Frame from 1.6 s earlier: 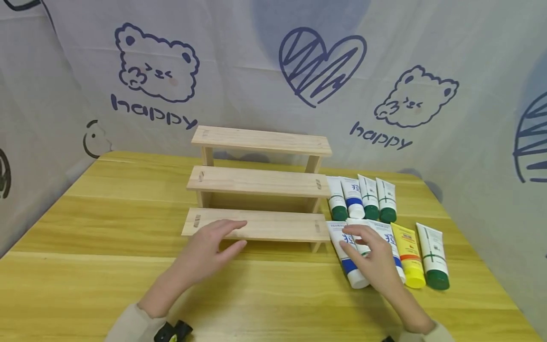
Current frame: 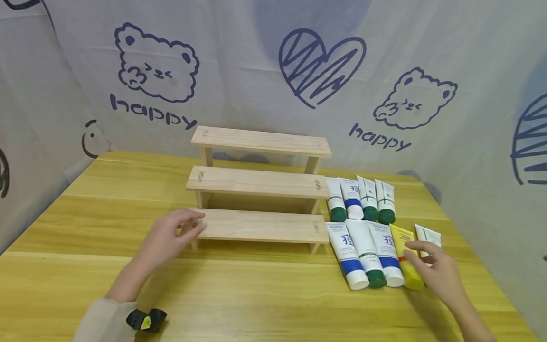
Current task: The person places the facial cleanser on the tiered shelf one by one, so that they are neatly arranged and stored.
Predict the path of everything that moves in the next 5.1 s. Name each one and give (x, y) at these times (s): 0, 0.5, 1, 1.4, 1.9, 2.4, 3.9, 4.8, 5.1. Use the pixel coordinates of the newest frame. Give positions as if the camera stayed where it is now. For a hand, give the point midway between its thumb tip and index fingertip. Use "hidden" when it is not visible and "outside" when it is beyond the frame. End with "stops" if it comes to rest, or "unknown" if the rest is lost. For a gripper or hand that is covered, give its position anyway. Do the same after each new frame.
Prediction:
white tube with green cap: (430, 243) (430, 243) (430, 243) (430, 243) (430, 243) (431, 257) (447, 224) (412, 204) (401, 199)
right hand: (396, 244) (419, 246) (431, 250) (424, 252) (420, 248) (420, 250) (435, 222) (405, 197) (396, 192)

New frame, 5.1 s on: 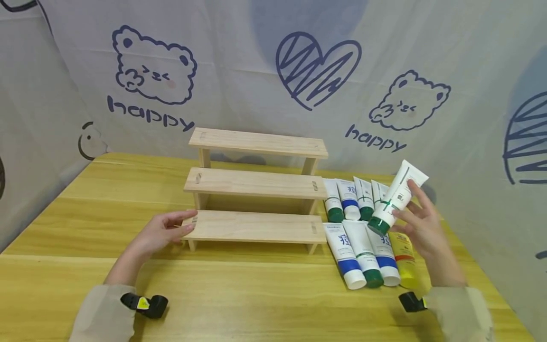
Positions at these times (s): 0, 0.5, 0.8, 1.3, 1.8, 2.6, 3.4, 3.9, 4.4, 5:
white tube with green cap: (397, 198) (380, 190) (368, 187) (349, 176) (333, 163) (306, 150) (288, 121) (281, 109) (269, 106) (248, 104)
right hand: (392, 192) (377, 184) (364, 182) (348, 174) (333, 163) (307, 151) (285, 126) (277, 118) (265, 118) (251, 120)

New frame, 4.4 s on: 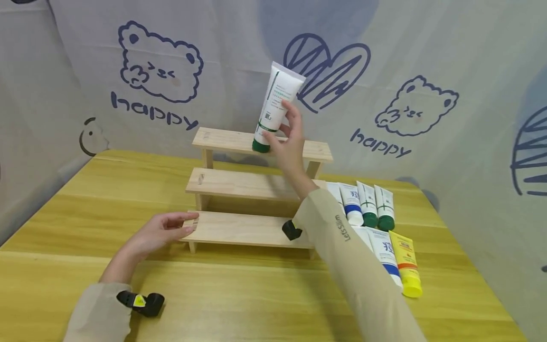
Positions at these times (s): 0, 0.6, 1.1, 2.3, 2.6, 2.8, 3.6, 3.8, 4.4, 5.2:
white tube with green cap: (276, 107) (255, 104) (247, 101) (225, 97) stops
right hand: (272, 119) (257, 120) (249, 128) (236, 132) (241, 135) (248, 141) (276, 166) (284, 172) (306, 192) (348, 214)

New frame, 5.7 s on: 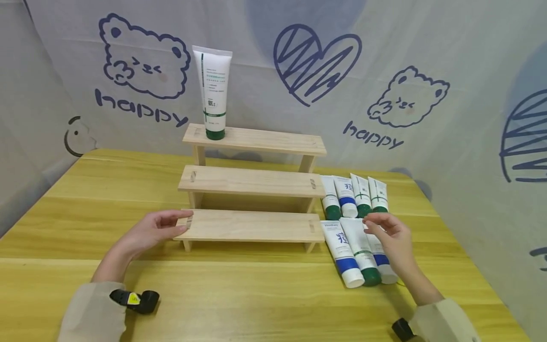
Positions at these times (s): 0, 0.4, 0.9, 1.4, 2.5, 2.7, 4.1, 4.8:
yellow tube: (402, 256) (402, 256) (402, 256) (402, 256) (409, 248) (410, 246) (393, 204) (368, 182)
right hand: (361, 217) (380, 226) (395, 232) (389, 237) (394, 233) (396, 230) (390, 189) (372, 167)

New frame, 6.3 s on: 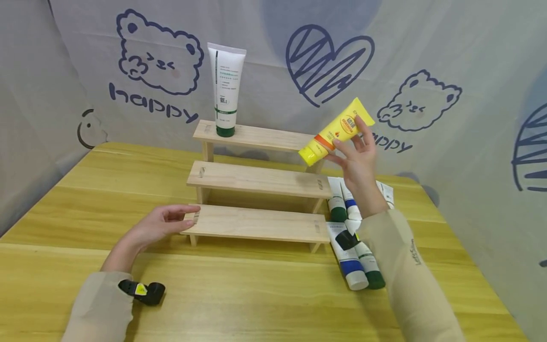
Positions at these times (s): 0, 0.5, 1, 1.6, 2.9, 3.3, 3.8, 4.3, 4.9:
yellow tube: (337, 132) (320, 113) (305, 104) (280, 99) (267, 99) stops
right hand: (340, 130) (322, 112) (303, 105) (278, 100) (284, 105) (295, 116) (309, 131) (327, 156) (348, 184)

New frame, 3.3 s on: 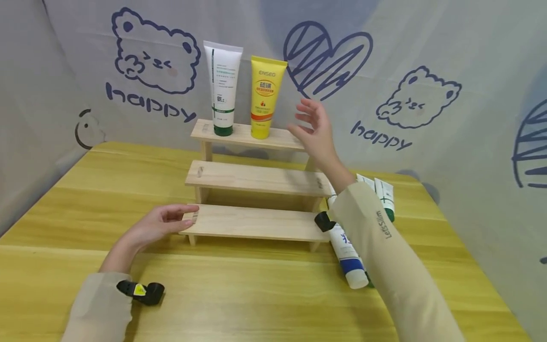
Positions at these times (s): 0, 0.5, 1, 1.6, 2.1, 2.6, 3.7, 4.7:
right hand: (293, 114) (307, 130) (325, 155) (347, 182) (360, 204) (375, 224) (375, 238) (382, 238)

